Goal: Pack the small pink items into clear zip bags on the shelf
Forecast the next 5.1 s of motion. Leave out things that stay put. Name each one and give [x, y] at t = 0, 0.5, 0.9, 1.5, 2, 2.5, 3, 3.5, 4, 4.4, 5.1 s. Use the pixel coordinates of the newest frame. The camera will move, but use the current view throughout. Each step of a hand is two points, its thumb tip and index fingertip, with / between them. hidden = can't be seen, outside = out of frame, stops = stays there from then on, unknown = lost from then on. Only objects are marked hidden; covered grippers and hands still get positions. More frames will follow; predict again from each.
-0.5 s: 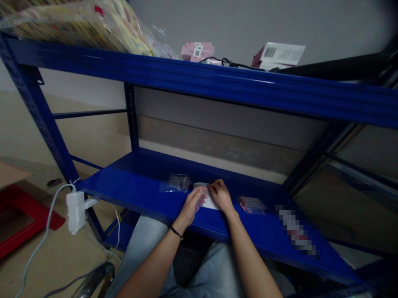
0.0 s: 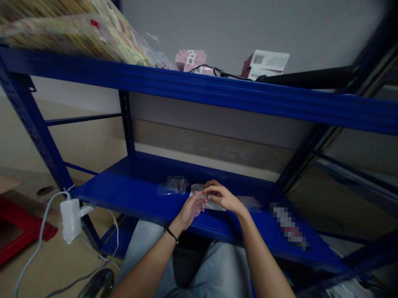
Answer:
small clear zip bag: [200, 203] [194, 246] [194, 243] [190, 254] [189, 260] [195, 257] [192, 245] [250, 203] stops
small clear zip bag: hidden hidden hidden hidden hidden hidden hidden [175, 186] [175, 186] [177, 186] [197, 193]
left hand: [197, 191]/[207, 197] [192, 227]/[191, 234] [189, 232]/[189, 237] [193, 239]/[194, 244] [194, 246]/[185, 250] [193, 245]/[192, 251] [188, 236]/[183, 242] [168, 201]/[167, 197] [175, 192]/[176, 182] [179, 195]/[179, 184] [203, 195]/[203, 188]
right hand: [207, 196]/[203, 195] [206, 230]/[205, 228] [205, 233]/[205, 239] [197, 240]/[199, 247] [199, 246]/[202, 255] [198, 247]/[201, 257] [197, 243]/[206, 251] [255, 195]/[258, 202] [260, 201]/[262, 206] [236, 198]/[234, 202] [212, 192]/[209, 191]

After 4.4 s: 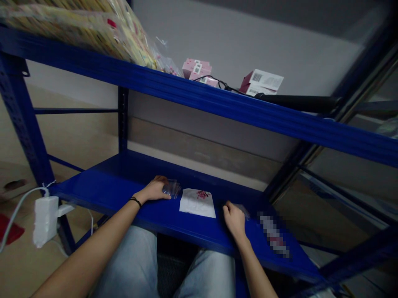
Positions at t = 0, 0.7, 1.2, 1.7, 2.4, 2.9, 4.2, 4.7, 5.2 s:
small clear zip bag: [170, 190] [189, 198] [189, 198] [188, 199] [188, 198] [188, 201] stops
left hand: [170, 198]/[171, 188] [196, 200]/[196, 193] [194, 199]/[194, 192] [193, 198]/[194, 194] [192, 197]/[194, 194] [186, 194]/[192, 192] [190, 195]/[194, 195] stops
right hand: [226, 205]/[225, 209] [203, 197]/[201, 197] [205, 195]/[203, 197] [207, 192]/[203, 191] [208, 198]/[204, 199] [206, 198]/[203, 198] [201, 197]/[198, 197] [202, 188]/[199, 189] [209, 193]/[205, 194]

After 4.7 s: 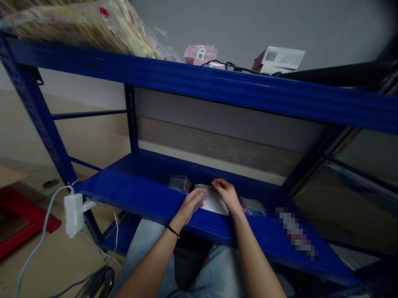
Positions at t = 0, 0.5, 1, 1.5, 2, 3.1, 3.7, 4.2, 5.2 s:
small clear zip bag: [201, 199] [201, 199] [201, 199] [201, 199] [201, 199] [195, 233] [192, 250] [219, 222] [252, 205]
left hand: [203, 192]/[207, 192] [203, 192]/[206, 192] [202, 193]/[207, 193] [202, 193]/[207, 192] [203, 193]/[206, 192] [192, 225]/[193, 236] [198, 236]/[195, 249] [189, 219]/[178, 233] [184, 193]/[188, 179]
right hand: [213, 183]/[211, 184] [221, 189]/[217, 189] [219, 191]/[216, 192] [219, 191]/[218, 192] [216, 185]/[214, 187] [203, 228]/[204, 229] [198, 236]/[199, 242] [235, 213]/[233, 217] [262, 202]/[260, 198]

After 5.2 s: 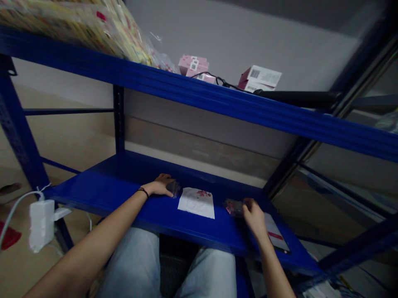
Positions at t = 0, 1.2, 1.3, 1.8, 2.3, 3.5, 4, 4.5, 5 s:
small clear zip bag: [173, 188] [189, 197] [189, 197] [189, 200] [189, 201] [188, 200] [189, 200] [189, 200] [186, 199]
left hand: [172, 197]/[176, 183] [191, 200]/[192, 191] [191, 202]/[192, 192] [195, 205]/[195, 194] [195, 206]/[195, 194] [193, 204]/[194, 194] [193, 205]/[193, 194] [193, 204]/[193, 193] [187, 197]/[191, 191]
right hand: [245, 204]/[244, 200] [208, 191]/[204, 190] [211, 191]/[208, 190] [206, 195]/[204, 196] [202, 190]/[200, 191] [207, 194]/[204, 195] [204, 194]/[202, 195] [199, 190]/[196, 192] [204, 193]/[200, 193]

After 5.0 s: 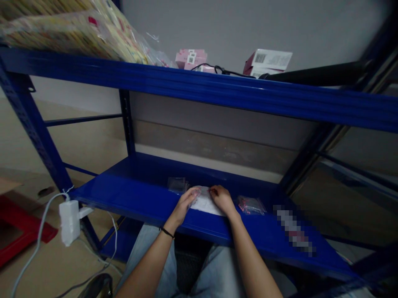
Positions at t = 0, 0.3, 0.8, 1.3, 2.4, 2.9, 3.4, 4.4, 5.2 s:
small clear zip bag: [195, 196] [194, 197] [194, 197] [194, 203] [192, 227] [200, 208] [200, 202] [204, 207] [203, 210]
left hand: [196, 194]/[199, 189] [195, 194]/[199, 189] [197, 196]/[200, 189] [195, 194]/[202, 193] [188, 221]/[186, 232] [197, 200]/[196, 209] [193, 196]/[193, 204] [200, 202]/[202, 210] [199, 200]/[202, 207]
right hand: [213, 190]/[210, 190] [212, 191]/[211, 192] [209, 186]/[206, 187] [203, 197]/[200, 198] [222, 209]/[219, 204] [223, 192]/[221, 192] [222, 192]/[220, 193] [211, 198]/[210, 200] [209, 202]/[207, 203]

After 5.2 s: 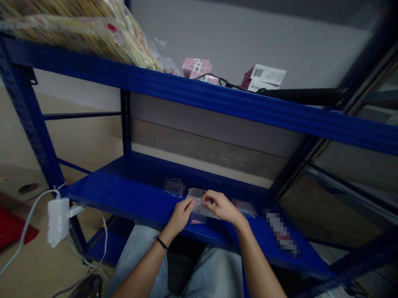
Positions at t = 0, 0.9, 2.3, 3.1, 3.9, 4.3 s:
small clear zip bag: [198, 212] [185, 243] [245, 208] stops
small clear zip bag: hidden [177, 189] [177, 189] [181, 191] [182, 197] [193, 196]
left hand: [195, 201]/[198, 209] [187, 233]/[187, 242] [180, 200]/[183, 183] [178, 204]/[185, 188] [179, 212]/[185, 196] [191, 205]/[194, 193]
right hand: [205, 204]/[203, 205] [189, 238]/[192, 243] [265, 203]/[263, 207] [213, 195]/[211, 194] [218, 195]/[215, 196] [214, 190]/[211, 192]

